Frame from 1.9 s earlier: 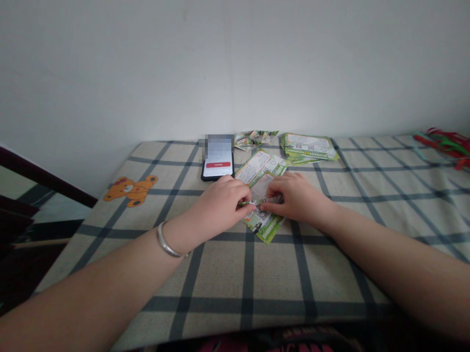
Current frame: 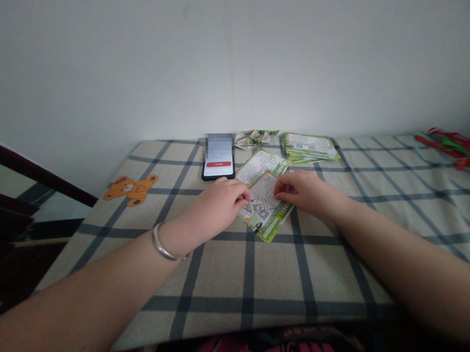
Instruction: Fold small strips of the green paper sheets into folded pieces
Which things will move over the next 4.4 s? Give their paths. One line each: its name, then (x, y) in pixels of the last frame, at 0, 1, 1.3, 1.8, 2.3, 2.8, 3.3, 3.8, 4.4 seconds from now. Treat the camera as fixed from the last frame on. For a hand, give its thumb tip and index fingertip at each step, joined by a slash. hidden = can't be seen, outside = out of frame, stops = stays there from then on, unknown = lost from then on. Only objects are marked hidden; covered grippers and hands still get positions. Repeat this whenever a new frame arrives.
small folded green paper piece: (261, 205) (263, 198) (264, 196) (261, 200) (261, 198) (260, 188) (263, 184) stops
left hand: (244, 199)/(247, 203) (256, 205)/(254, 198) (257, 201)/(253, 198) (256, 201)/(246, 210) (259, 201)/(249, 205) (249, 191)/(252, 190) (251, 191)/(244, 192) (255, 200)/(253, 188) (249, 190)/(240, 196)
right hand: (278, 196)/(277, 197) (270, 201)/(272, 197) (266, 200)/(265, 196) (267, 199)/(269, 201) (266, 200)/(266, 199) (278, 189)/(263, 186) (285, 182)/(270, 179) stops

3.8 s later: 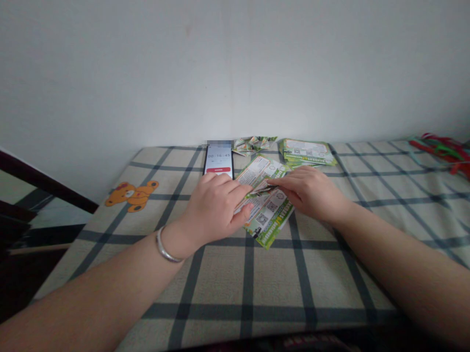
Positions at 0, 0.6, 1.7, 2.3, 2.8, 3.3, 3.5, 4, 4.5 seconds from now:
small folded green paper piece: (261, 190) (261, 188) (281, 149) (269, 138) stops
left hand: (254, 206)/(251, 194) (248, 196)/(239, 202) (256, 212)/(262, 204) (257, 220)/(263, 201) (257, 217)/(261, 196) (257, 218)/(260, 195) (258, 220)/(261, 195) (257, 241)/(262, 198) (260, 234)/(261, 195)
right hand: (281, 189)/(267, 184) (281, 187)/(270, 185) (298, 149)/(295, 148) (279, 147)/(276, 148) (276, 160)/(272, 161) (291, 201)/(277, 185) (288, 198)/(277, 182) (282, 196)/(277, 181) (282, 217)/(267, 190)

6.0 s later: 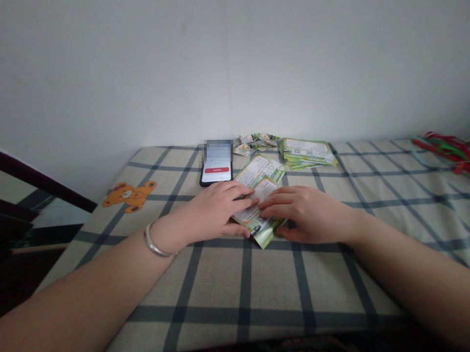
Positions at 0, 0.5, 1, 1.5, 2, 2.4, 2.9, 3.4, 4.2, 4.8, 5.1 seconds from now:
green printed paper sheet: (259, 213) (261, 203) (260, 199) (258, 201) (257, 226) (257, 223) (259, 216) stops
left hand: (251, 239)/(255, 202) (253, 224)/(257, 201) (251, 219)/(251, 211) (254, 221)/(251, 213) (244, 206)/(245, 194) (243, 205)/(241, 201) (249, 208)/(242, 203) (248, 211)/(237, 200) (248, 212)/(238, 201) (248, 210)/(240, 203) (246, 205)/(241, 204)
right hand: (279, 231)/(260, 221) (275, 232)/(262, 228) (285, 218)/(274, 220) (270, 228)/(266, 231) (275, 249)/(270, 256) (269, 232)/(269, 233) (266, 212)/(272, 212) (266, 204)/(273, 205) (264, 205)/(270, 203) stops

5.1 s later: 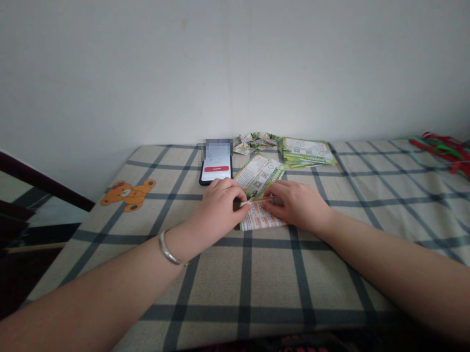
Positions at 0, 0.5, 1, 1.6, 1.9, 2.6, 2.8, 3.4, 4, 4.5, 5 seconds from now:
green printed paper sheet: (259, 214) (260, 215) (261, 214) (262, 212) (263, 208) (260, 201) (259, 200) (259, 199) (256, 203) stops
left hand: (247, 204)/(242, 203) (247, 206)/(245, 205) (246, 204)/(248, 199) (247, 200)/(249, 196) (248, 198)/(250, 194) (244, 191)/(244, 187) (243, 189)/(244, 186) (242, 189)/(243, 186) (241, 192)/(240, 189) (241, 196)/(239, 195) (241, 197)/(238, 196)
right hand: (265, 203)/(269, 199) (264, 204)/(265, 200) (266, 203)/(271, 203) (268, 198)/(267, 199) (269, 194)/(268, 195) (268, 193)/(272, 181) (269, 192)/(272, 182) (271, 187)/(270, 181) (271, 192)/(271, 189) (270, 195)/(269, 194) (270, 196)/(270, 196)

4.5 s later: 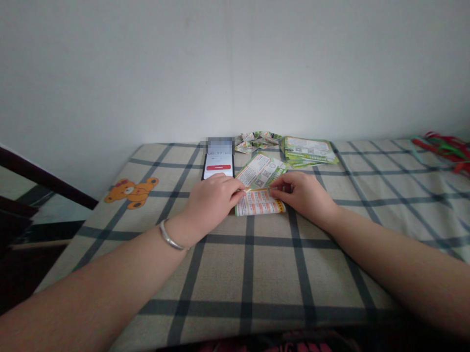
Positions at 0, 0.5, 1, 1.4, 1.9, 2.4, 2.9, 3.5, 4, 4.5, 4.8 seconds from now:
left hand: (244, 193)/(242, 192) (244, 194)/(241, 193) (241, 193)/(242, 185) (246, 199)/(242, 198) (247, 206)/(241, 197) (248, 209)/(242, 199) (246, 208)/(243, 200) (247, 209)/(252, 216) (243, 214)/(253, 223) (240, 216)/(252, 224) (236, 216)/(250, 226)
right hand: (272, 192)/(271, 192) (272, 193)/(273, 193) (271, 193)/(267, 192) (270, 199)/(268, 195) (270, 203)/(267, 193) (270, 204)/(265, 201) (265, 211)/(253, 217) (266, 213)/(254, 218) (266, 215)/(253, 220) (266, 215)/(254, 219) (266, 220)/(254, 222)

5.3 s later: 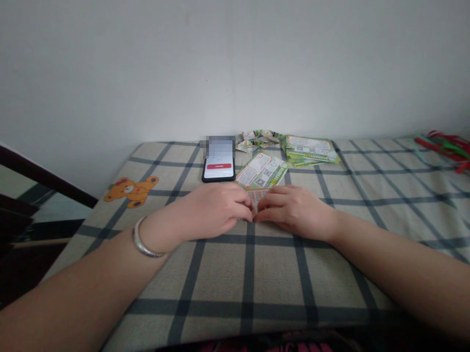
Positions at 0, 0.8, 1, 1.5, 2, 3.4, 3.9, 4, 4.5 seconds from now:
left hand: (238, 215)/(251, 223) (235, 212)/(250, 224) (233, 213)/(249, 225) (227, 213)/(241, 228) (245, 210)/(247, 187) (250, 208)/(237, 195) (250, 211)/(236, 197) (250, 210)/(237, 199) (251, 201)/(246, 198)
right hand: (264, 220)/(253, 220) (275, 219)/(268, 223) (281, 218)/(273, 224) (288, 210)/(279, 220) (271, 207)/(266, 186) (266, 206)/(262, 194) (265, 208)/(263, 196) (265, 208)/(263, 196) (270, 195)/(269, 193)

